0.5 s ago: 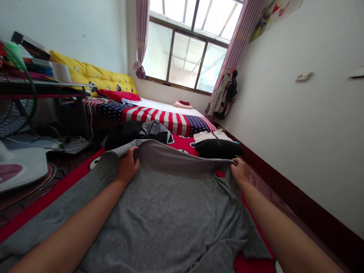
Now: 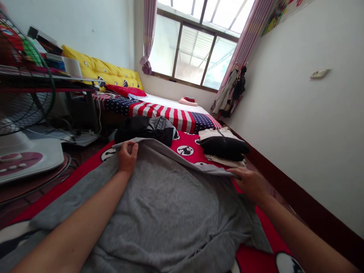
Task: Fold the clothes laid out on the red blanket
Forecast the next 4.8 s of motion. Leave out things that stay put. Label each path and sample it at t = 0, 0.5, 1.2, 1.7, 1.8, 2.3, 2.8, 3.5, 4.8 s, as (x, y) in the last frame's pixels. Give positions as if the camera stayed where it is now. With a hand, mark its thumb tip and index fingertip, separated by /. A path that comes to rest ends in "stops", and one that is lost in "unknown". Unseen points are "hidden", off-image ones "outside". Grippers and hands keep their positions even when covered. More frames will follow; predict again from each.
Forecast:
gray long-sleeved shirt: (165, 205) (163, 212) (166, 208) (169, 208) (167, 208) (164, 206) (158, 208) (159, 215) (174, 206)
left hand: (137, 145)/(135, 143) (133, 148)/(128, 149) (133, 157)/(135, 149) (166, 165)/(167, 157) (168, 166)/(167, 158) (172, 169)/(170, 160) (140, 175)/(144, 164) (118, 165)/(125, 165) (128, 181)/(132, 169)
right hand: (232, 176)/(227, 170) (240, 181)/(240, 176) (234, 184)/(230, 184) (220, 174)/(221, 175) (226, 175)/(226, 177) (187, 180)/(185, 173) (198, 182)/(193, 178) (205, 183)/(201, 180) (124, 263)/(124, 245)

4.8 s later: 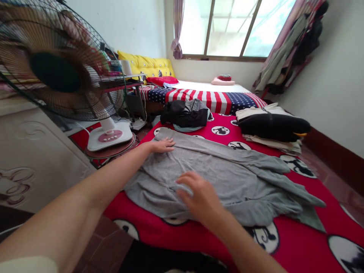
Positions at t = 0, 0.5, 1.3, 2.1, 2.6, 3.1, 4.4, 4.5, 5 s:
gray long-sleeved shirt: (210, 174) (211, 174) (213, 173) (211, 170) (219, 161) (206, 171) (211, 169) (210, 164) (218, 161)
left hand: (174, 150)/(175, 143) (173, 152)/(175, 143) (183, 173)/(187, 164) (142, 153)/(138, 154) (145, 134)/(142, 131) (133, 149)/(135, 147) (148, 165)/(154, 165) (147, 156)/(149, 155) (168, 141)/(167, 141)
right hand: (181, 191)/(179, 182) (140, 236)/(143, 229) (295, 213)/(302, 200) (252, 214)/(244, 199) unknown

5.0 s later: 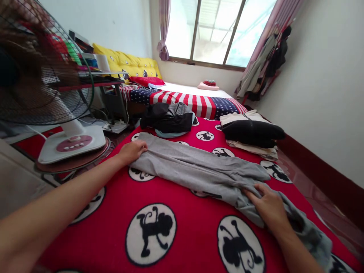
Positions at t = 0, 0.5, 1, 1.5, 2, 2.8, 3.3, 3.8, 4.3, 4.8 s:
gray long-sleeved shirt: (202, 171) (199, 170) (199, 170) stops
left hand: (146, 148)/(147, 148) (128, 142)/(121, 145) (124, 152)/(122, 150) (141, 142)/(140, 137) (141, 142)/(136, 141) (145, 134)/(145, 129) (162, 144)/(155, 147) (159, 145)/(160, 142) (160, 145)/(160, 140) (157, 144)/(160, 142)
right hand: (243, 187)/(248, 187) (243, 192)/(244, 180) (222, 197)/(223, 199) (211, 168)/(207, 167) (210, 166)/(208, 166) (209, 167)/(207, 164) (208, 161)/(208, 165) (186, 144)/(186, 144) (170, 145)/(168, 141) (176, 157)/(174, 154)

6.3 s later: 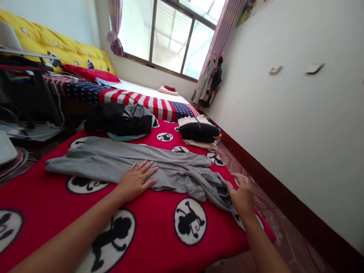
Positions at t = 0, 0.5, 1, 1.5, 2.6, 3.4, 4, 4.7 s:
gray long-sleeved shirt: (145, 165) (149, 164) (146, 166) (146, 168) (149, 168) (148, 168) (152, 170) (151, 167)
left hand: (155, 181)/(159, 168) (155, 180)/(158, 168) (144, 165)/(146, 157) (178, 223)/(185, 204) (191, 200)/(188, 195) outside/(197, 248) (173, 190)/(166, 191) (130, 153)/(126, 152)
right hand: (229, 180)/(231, 174) (247, 172)/(248, 176) (207, 144)/(209, 139) (199, 191)/(192, 189) (208, 188)/(207, 188) (219, 195)/(217, 191) (203, 189)/(198, 189) (194, 172)/(192, 169)

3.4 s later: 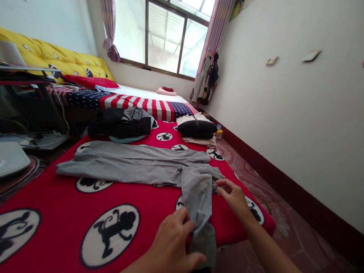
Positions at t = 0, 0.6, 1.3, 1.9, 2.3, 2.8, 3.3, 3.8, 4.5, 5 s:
gray long-sleeved shirt: (148, 166) (150, 167) (151, 167) (149, 167) (148, 165) (148, 166) (147, 167) (148, 166) (154, 168) (156, 169)
left hand: (201, 262)/(197, 236) (166, 180)/(162, 183) (131, 154)/(128, 154) (115, 153)/(111, 152) (167, 179)/(174, 172) (174, 178)/(179, 178) (171, 180)/(174, 179) (169, 176)/(175, 180) (162, 172)/(160, 159) (123, 166)/(123, 157)
right hand: (217, 188)/(216, 184) (202, 183)/(197, 183) (193, 168)/(191, 165) (191, 154)/(191, 151) (189, 160)/(194, 165) (191, 162)/(197, 165) (199, 161)/(200, 163) (198, 167)/(195, 169) (174, 176)/(172, 166) (175, 175)/(173, 166)

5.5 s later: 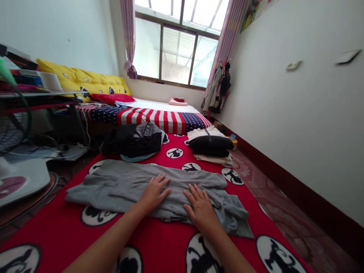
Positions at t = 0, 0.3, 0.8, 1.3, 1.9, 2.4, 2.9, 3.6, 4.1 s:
gray long-sleeved shirt: (158, 193) (152, 193) (151, 194) (151, 191) (155, 191) (166, 194) (166, 192) (160, 193) (154, 190)
left hand: (170, 189)/(171, 179) (170, 190)/(172, 180) (170, 190)/(172, 180) (165, 187)/(165, 174) (165, 187)/(168, 178) (166, 188)/(168, 178) (166, 188)/(168, 178) (140, 182)/(140, 172) (140, 183)/(142, 175)
right hand: (186, 205)/(184, 191) (191, 200)/(188, 190) (212, 170)/(215, 173) (195, 227)/(193, 228) (196, 214)/(179, 206) (232, 174)/(231, 173) (198, 192)/(198, 184) (199, 192)/(198, 185) (196, 193)/(194, 188)

